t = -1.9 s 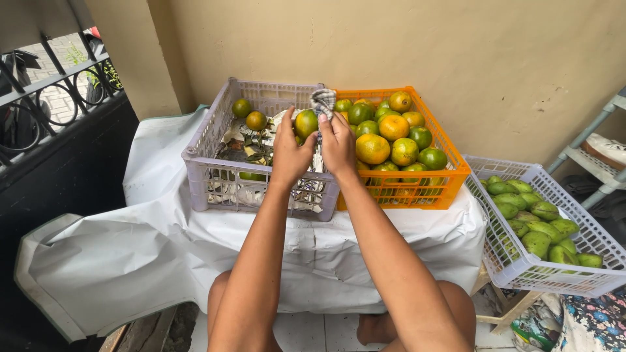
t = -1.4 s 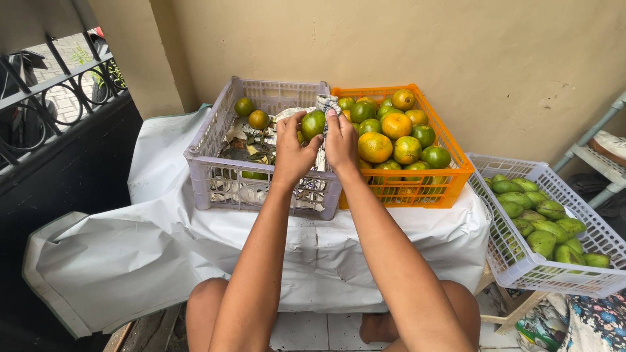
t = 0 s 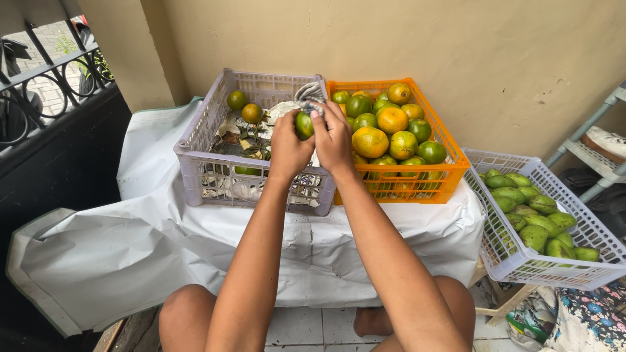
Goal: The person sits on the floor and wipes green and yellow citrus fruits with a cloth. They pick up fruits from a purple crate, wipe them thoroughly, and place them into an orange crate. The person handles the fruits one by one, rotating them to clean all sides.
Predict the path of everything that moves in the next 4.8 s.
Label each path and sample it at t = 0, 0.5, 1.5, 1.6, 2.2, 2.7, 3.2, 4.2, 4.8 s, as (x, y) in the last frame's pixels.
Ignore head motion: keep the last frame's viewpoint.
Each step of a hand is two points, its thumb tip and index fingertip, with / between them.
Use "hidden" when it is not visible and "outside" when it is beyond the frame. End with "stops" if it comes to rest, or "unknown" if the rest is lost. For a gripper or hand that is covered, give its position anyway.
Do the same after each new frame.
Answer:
checkered cloth: (310, 97) (322, 96) (323, 97) (322, 99) (324, 100) (312, 101) (317, 97) (323, 96) (324, 96)
left hand: (315, 134)/(300, 115) (312, 129)/(294, 108) (301, 112)/(294, 105) (300, 112)/(296, 107) (316, 120)/(297, 106) (316, 129)/(297, 106) (323, 141)/(310, 114) (310, 112)/(306, 113) (303, 112)/(298, 110)
right hand: (314, 111)/(306, 105) (320, 109)/(310, 105) (329, 105)/(316, 124) (326, 108)/(315, 124) (326, 109)/(319, 127) (321, 109)/(311, 112) (324, 109)/(314, 118) (330, 106)/(311, 103) (327, 108)/(312, 126)

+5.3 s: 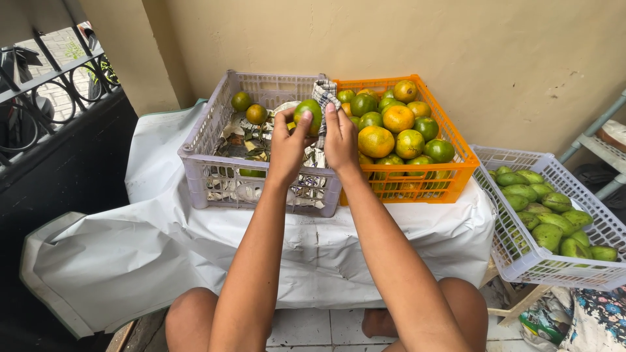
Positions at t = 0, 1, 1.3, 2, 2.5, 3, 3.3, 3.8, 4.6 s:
checkered cloth: (326, 96) (323, 103) (325, 97) (326, 97) (326, 99) (325, 96) (327, 93) (372, 52) (387, 80)
green-yellow citrus fruit: (308, 116) (303, 110) (306, 112) (308, 116) (310, 115) (309, 110) (310, 104) (358, 55) (383, 95)
left hand: (307, 112)/(300, 110) (301, 111)/(289, 110) (315, 113)/(296, 115) (316, 124)/(296, 102) (317, 119)/(301, 102) (290, 107)/(298, 113) (294, 101)/(302, 119) (313, 117)/(307, 114) (318, 126)/(311, 122)
right hand: (332, 107)/(317, 116) (328, 108)/(317, 124) (325, 108)/(317, 115) (330, 109)/(316, 107) (330, 107)/(321, 112) (296, 124)/(321, 92) (302, 125)/(327, 89) (352, 71)/(375, 46) (386, 92)/(390, 85)

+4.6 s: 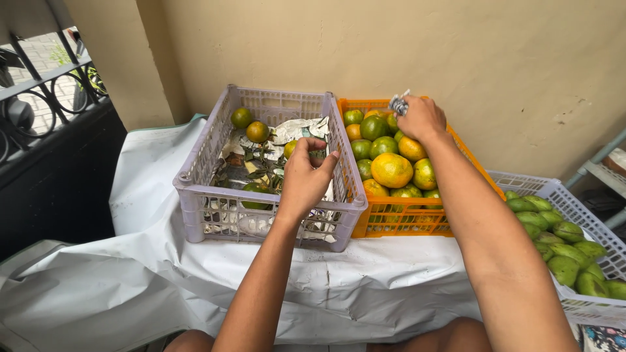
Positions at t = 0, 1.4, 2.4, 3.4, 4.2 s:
checkered cloth: (399, 104) (396, 95) (313, 121) (309, 110) (292, 117)
green citrus fruit: (256, 195) (282, 178) (299, 131) (290, 126) (273, 127)
left hand: (332, 156)/(323, 150) (283, 185)/(285, 169) (311, 149)/(297, 112) (300, 138)/(288, 109) (259, 108)/(262, 120)
right hand: (399, 116)/(402, 108) (394, 108)/(398, 91) (320, 101)/(302, 114) (298, 124)/(302, 112) (282, 131)/(281, 128)

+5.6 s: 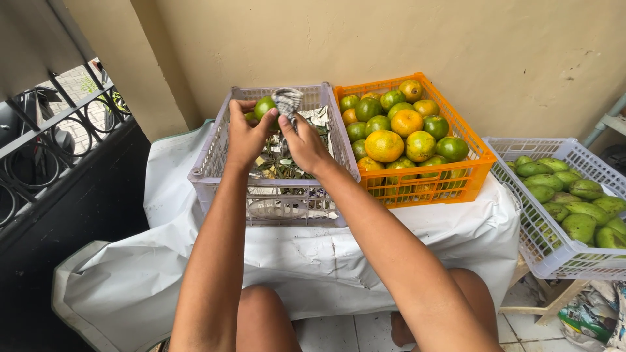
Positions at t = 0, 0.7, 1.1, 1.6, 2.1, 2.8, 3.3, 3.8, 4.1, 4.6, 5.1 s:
green citrus fruit: (266, 110) (266, 115) (291, 121) (279, 130) (277, 109) (270, 110) (273, 118) (279, 112) (275, 115) (276, 112) (268, 121)
left hand: (274, 113)/(256, 106) (275, 110)/(253, 108) (300, 129)/(285, 107) (290, 140)/(277, 118) (284, 117)/(271, 106) (275, 114)/(265, 109) (282, 119)/(269, 111) (285, 116)/(269, 104) (285, 123)/(271, 109) (281, 113)/(263, 110) (282, 120)/(269, 117)
right hand: (281, 110)/(275, 119) (285, 110)/(281, 136) (302, 98)/(287, 112) (281, 113)/(277, 110) (292, 103)/(282, 116) (280, 107)/(281, 110) (283, 110)/(276, 106) (292, 106)/(286, 126) (287, 109)/(285, 106) (296, 103)/(283, 122) (276, 116)/(277, 108)

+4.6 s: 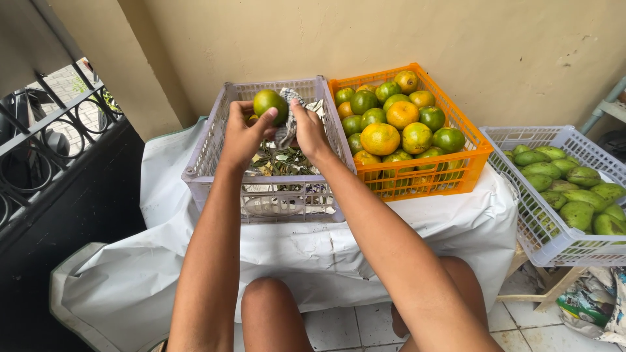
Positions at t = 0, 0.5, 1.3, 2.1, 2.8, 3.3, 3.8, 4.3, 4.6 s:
checkered cloth: (290, 103) (270, 99) (279, 102) (277, 101) (299, 103) (296, 101) (314, 91) (435, 60) (448, 99)
green citrus fruit: (270, 107) (262, 117) (275, 124) (277, 128) (287, 116) (284, 119) (295, 105) (424, 84) (446, 123)
left hand: (274, 108)/(257, 105) (276, 115)/(262, 112) (293, 135)/(280, 117) (287, 139)/(276, 119) (293, 134)/(283, 100) (291, 137)/(280, 104) (303, 147)/(288, 132) (305, 167)/(293, 158) (304, 170)/(293, 165)
right hand: (289, 97)/(277, 118) (269, 111)/(270, 103) (275, 110)/(274, 112) (276, 110)/(273, 114) (303, 95)/(294, 103) (291, 97)/(286, 107) (282, 100)/(307, 88) (415, 90)/(432, 59) (439, 118)/(452, 103)

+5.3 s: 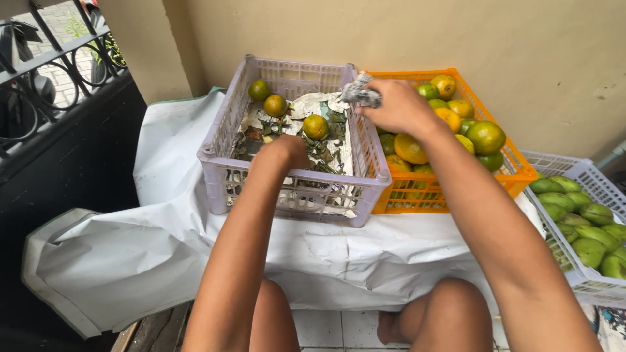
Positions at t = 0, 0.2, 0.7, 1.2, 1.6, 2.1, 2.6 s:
checkered cloth: (360, 93) (316, 94) (295, 114) (298, 116) (313, 79) (400, 81) (376, 94)
yellow citrus fruit: (315, 127) (315, 127) (315, 127) (302, 133) (306, 102) (321, 97) (327, 94)
left hand: (303, 165)/(297, 164) (308, 165)/(300, 163) (307, 165)/(300, 163) (303, 163)/(297, 157) (307, 120)/(286, 88) (334, 117)/(316, 77) (343, 115)/(330, 85)
right hand: (363, 113)/(366, 95) (320, 113)/(323, 94) (296, 120)/(305, 110) (305, 140)/(301, 116) (308, 118)/(309, 71) (390, 81)/(385, 79) (359, 104)/(360, 93)

